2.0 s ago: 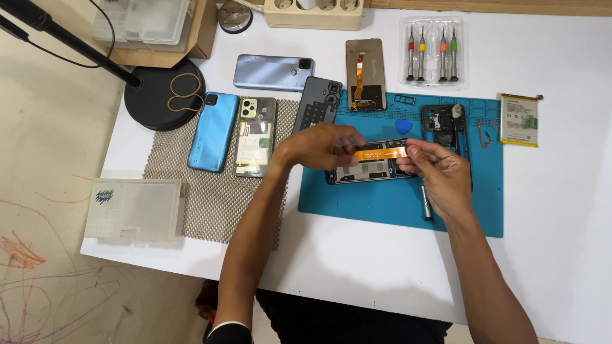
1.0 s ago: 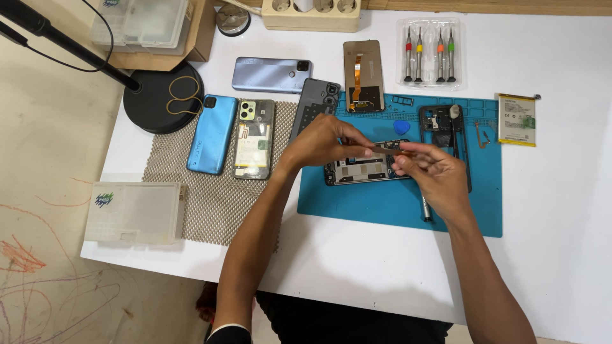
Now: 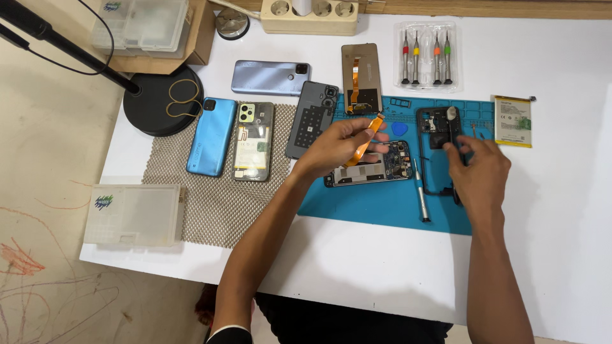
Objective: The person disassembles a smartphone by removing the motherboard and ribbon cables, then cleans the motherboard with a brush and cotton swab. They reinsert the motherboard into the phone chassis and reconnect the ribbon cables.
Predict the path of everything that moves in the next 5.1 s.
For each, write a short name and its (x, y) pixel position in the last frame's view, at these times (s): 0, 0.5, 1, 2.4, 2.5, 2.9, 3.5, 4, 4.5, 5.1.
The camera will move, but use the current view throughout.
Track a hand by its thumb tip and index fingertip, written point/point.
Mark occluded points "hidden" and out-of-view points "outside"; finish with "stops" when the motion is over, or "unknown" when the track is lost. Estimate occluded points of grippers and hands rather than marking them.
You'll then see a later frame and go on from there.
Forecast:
orange ribbon cable: (365, 141) (366, 149) (369, 150) (374, 138) (378, 136) (404, 135) (383, 174) (394, 180) (375, 153) (369, 165)
black toothbrush with white bristles: (453, 141) (416, 144) (415, 147) (423, 153) (421, 152) (466, 141) (433, 162) (447, 156) (433, 144) (411, 154)
left hand: (370, 130)/(384, 127) (376, 133)/(389, 122) (378, 133)/(390, 121) (372, 120)/(377, 111) (373, 122)/(375, 112) (384, 140)/(377, 115) (392, 164)/(398, 153) (400, 167)/(393, 167) (388, 138)/(394, 135) (383, 138)/(393, 139)
right hand: (447, 147)/(457, 139) (413, 153)/(413, 139) (412, 153)/(411, 142) (391, 162)/(409, 164) (388, 164)/(407, 166) (419, 146)/(446, 152) (402, 160)/(425, 165) (409, 155)/(432, 163) (424, 150)/(424, 160) (406, 154)/(410, 149)

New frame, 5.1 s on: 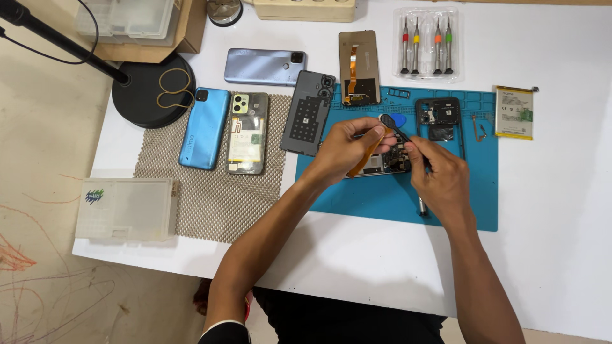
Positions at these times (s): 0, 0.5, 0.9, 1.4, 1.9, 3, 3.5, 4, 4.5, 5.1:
orange ribbon cable: (366, 156) (368, 152) (363, 136) (345, 131) (367, 146) (356, 158) stops
black toothbrush with white bristles: (409, 144) (410, 143) (433, 138) stops
left hand: (381, 128)/(391, 129) (379, 123)/(389, 122) (370, 117)/(381, 110) (347, 121)/(350, 116) (359, 143)/(365, 146) (324, 158)/(322, 157) (327, 166)/(325, 159) (326, 163)/(323, 161) stops
right hand: (405, 145)/(408, 139) (405, 141)/(409, 134) (434, 137)/(431, 132) (433, 146)/(439, 134) (377, 148)/(376, 128) (379, 153)/(377, 146) (378, 155)/(378, 149) (378, 157)/(379, 151) (378, 159)/(382, 150) (390, 154)/(387, 149)

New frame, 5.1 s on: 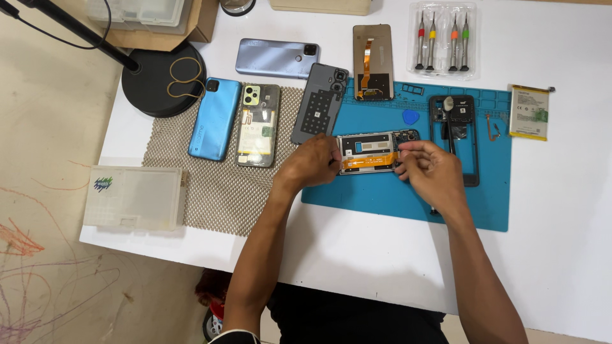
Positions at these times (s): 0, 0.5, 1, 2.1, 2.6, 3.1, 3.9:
orange ribbon cable: (369, 161) (371, 163) (370, 164) (369, 164) (370, 165) (374, 149) (380, 163)
left hand: (336, 165)/(333, 163) (336, 166)/(333, 161) (336, 165)/(332, 161) (337, 165)/(332, 161) (342, 177)/(346, 155) (343, 179)/(345, 151) (362, 166)/(364, 163)
right hand: (403, 155)/(400, 149) (405, 158)/(401, 153) (408, 163)/(400, 153) (396, 163)/(397, 153) (394, 159)/(397, 154) (407, 149)/(409, 139) (392, 154)/(392, 142)

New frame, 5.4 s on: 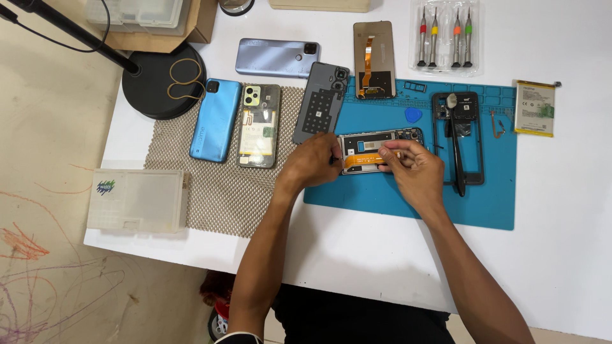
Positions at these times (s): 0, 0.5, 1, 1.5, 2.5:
orange ribbon cable: (368, 159) (367, 160) (367, 159) (368, 158) (381, 160)
left hand: (338, 165)/(333, 157) (335, 166)/(331, 160) (336, 169)/(330, 154) (338, 164)/(332, 156) (385, 168)/(385, 156)
right hand: (383, 151)/(384, 145) (389, 152)/(392, 141) (388, 154)/(390, 145) (389, 156)/(391, 144) (416, 163)/(403, 157)

